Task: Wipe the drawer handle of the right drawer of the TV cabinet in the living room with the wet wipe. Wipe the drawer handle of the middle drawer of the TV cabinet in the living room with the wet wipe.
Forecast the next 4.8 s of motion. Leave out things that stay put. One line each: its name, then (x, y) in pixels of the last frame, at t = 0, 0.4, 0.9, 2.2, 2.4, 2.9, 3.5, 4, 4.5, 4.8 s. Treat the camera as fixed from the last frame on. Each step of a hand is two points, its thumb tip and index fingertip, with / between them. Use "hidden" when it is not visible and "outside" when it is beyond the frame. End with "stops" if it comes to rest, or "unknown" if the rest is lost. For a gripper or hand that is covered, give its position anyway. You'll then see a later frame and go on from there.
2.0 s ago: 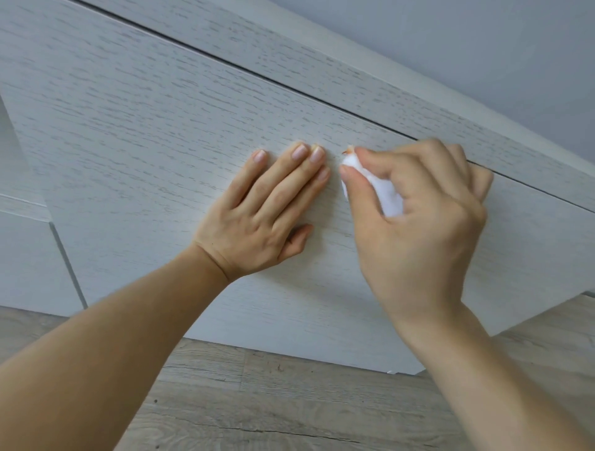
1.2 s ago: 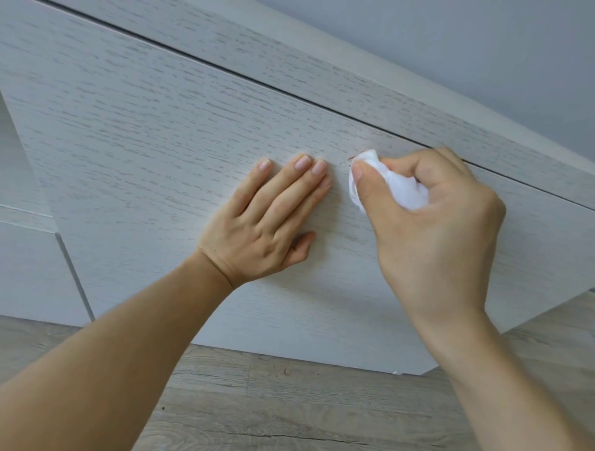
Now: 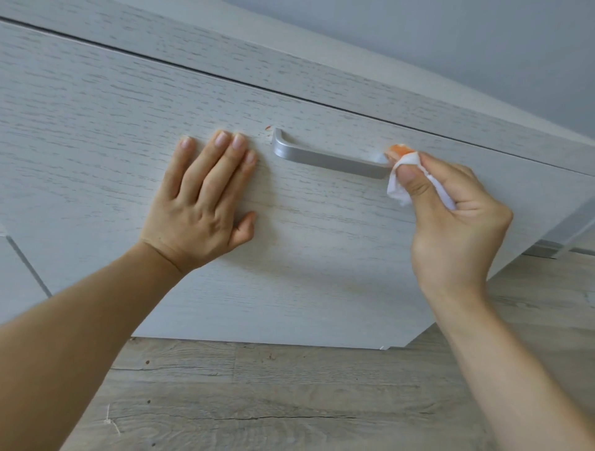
white wet wipe: (416, 174) (406, 186) (275, 115) outside outside outside outside outside outside outside
left hand: (255, 198)/(244, 135) (252, 200)/(241, 136) (183, 227)/(200, 159) outside outside outside outside outside outside outside
right hand: (401, 168)/(405, 149) (384, 166)/(391, 144) (243, 97)/(241, 73) outside outside outside outside outside outside outside

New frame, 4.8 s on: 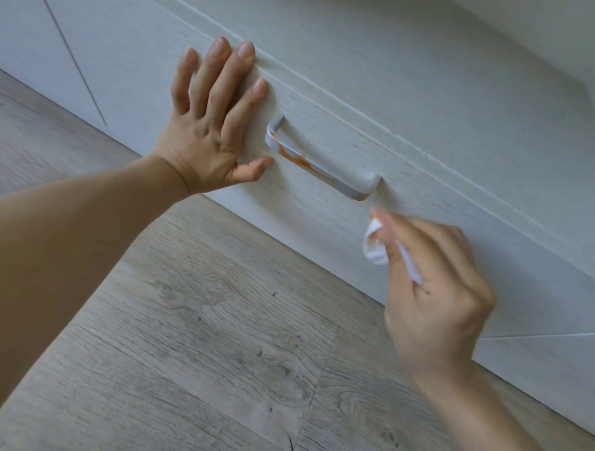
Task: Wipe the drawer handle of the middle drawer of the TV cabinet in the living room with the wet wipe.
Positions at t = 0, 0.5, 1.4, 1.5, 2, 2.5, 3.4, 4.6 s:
white wet wipe: (386, 245) (382, 219) (343, 198) (349, 196) (337, 197) (330, 186) (324, 177) (310, 163)
right hand: (398, 224)/(394, 207) (383, 198)/(386, 193) (342, 166)/(336, 168) (341, 163)/(339, 163) (336, 172)/(331, 169) (331, 156)/(323, 162) (338, 145)/(324, 142) (300, 142)/(304, 136)

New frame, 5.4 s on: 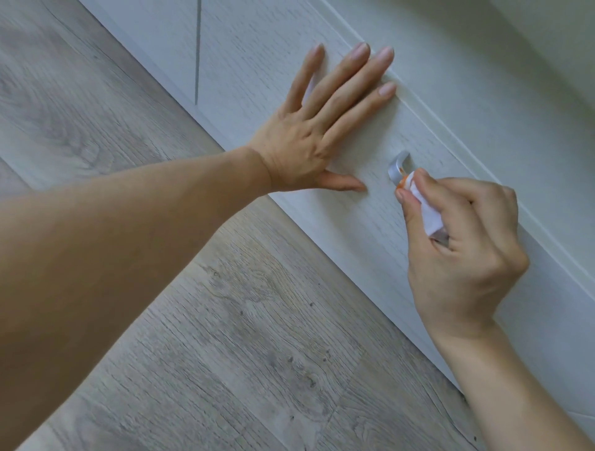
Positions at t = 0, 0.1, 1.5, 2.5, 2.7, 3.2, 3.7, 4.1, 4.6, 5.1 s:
white wet wipe: (423, 205) (427, 206) (416, 188) (396, 184) (405, 164) (402, 170) (405, 197) (423, 217) (446, 243) (467, 259)
left hand: (373, 173)/(386, 67) (373, 176)/(392, 67) (372, 171)/(383, 71) (374, 172)/(384, 73) (372, 176)/(385, 80) (369, 171)/(386, 77) (366, 172)/(386, 76) (363, 169)/(380, 73) (350, 153)/(370, 62) (351, 157)/(376, 75)
right hand: (424, 183)/(428, 178) (422, 185)/(427, 179) (407, 165)/(413, 164) (391, 160)/(390, 159) (387, 144)/(394, 137) (386, 157)/(386, 158) (406, 185)/(399, 179) (422, 201)/(422, 192) (449, 224)/(450, 216) (468, 242)/(485, 233)

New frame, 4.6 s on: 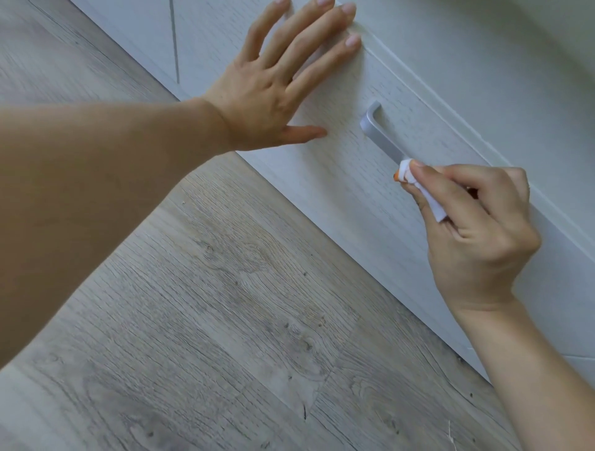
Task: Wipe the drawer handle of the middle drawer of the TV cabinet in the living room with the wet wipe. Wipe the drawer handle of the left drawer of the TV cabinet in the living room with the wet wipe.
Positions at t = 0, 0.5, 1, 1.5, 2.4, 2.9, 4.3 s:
white wet wipe: (420, 189) (440, 202) (452, 198) (392, 121) hidden hidden hidden
left hand: (329, 115)/(337, 15) (329, 118)/(344, 28) (330, 119)/(347, 30) (308, 118)/(342, 24) unknown
right hand: (422, 170)/(422, 162) (441, 187)/(455, 174) (465, 185)/(456, 175) (402, 96)/(405, 84) unknown

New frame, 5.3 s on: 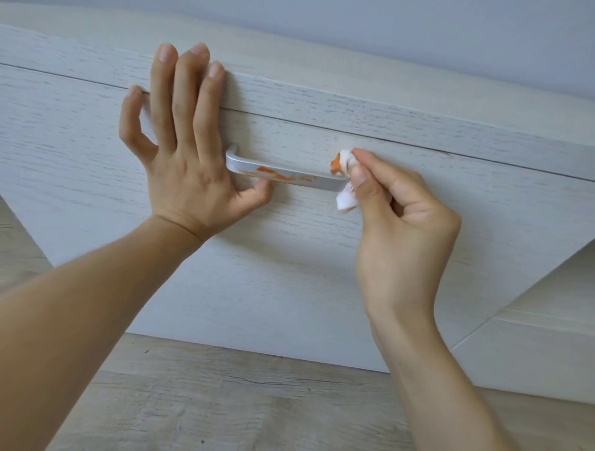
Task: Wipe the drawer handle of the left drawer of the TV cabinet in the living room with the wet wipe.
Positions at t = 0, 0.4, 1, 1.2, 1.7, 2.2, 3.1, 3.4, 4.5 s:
white wet wipe: (353, 181) (353, 191) (351, 199) (341, 195) (326, 194) (315, 191) (303, 190) (308, 190) (299, 188)
left hand: (274, 154)/(206, 60) (274, 155)/(207, 60) (273, 153)/(205, 58) (275, 155)/(208, 58) (277, 154)/(209, 59) (275, 155)/(208, 58) (279, 154)/(209, 59) (276, 154)/(209, 60) (240, 197)/(199, 113)
right hand: (357, 170)/(351, 156) (351, 185)/(367, 159) (353, 185)/(356, 170) (339, 174)/(339, 166) (331, 171)/(330, 168) (319, 169)/(319, 172) (307, 169)/(308, 170) (309, 165)/(309, 161) (296, 164)/(299, 167)

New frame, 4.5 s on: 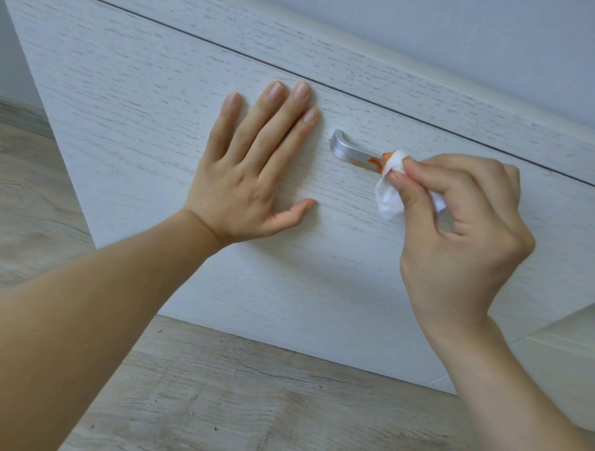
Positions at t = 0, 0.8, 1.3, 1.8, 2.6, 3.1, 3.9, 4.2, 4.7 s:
white wet wipe: (402, 184) (378, 177) (374, 173) (362, 163) (351, 153) (346, 159) (357, 156) (360, 157) (348, 141)
right hand: (407, 160)/(405, 163) (376, 150)/(378, 158) (374, 146)/(376, 141) (359, 139)/(362, 141) (350, 139)/(361, 123) (356, 131)/(356, 122) (345, 125)/(347, 137) (351, 128)/(353, 141) (341, 125)/(345, 133)

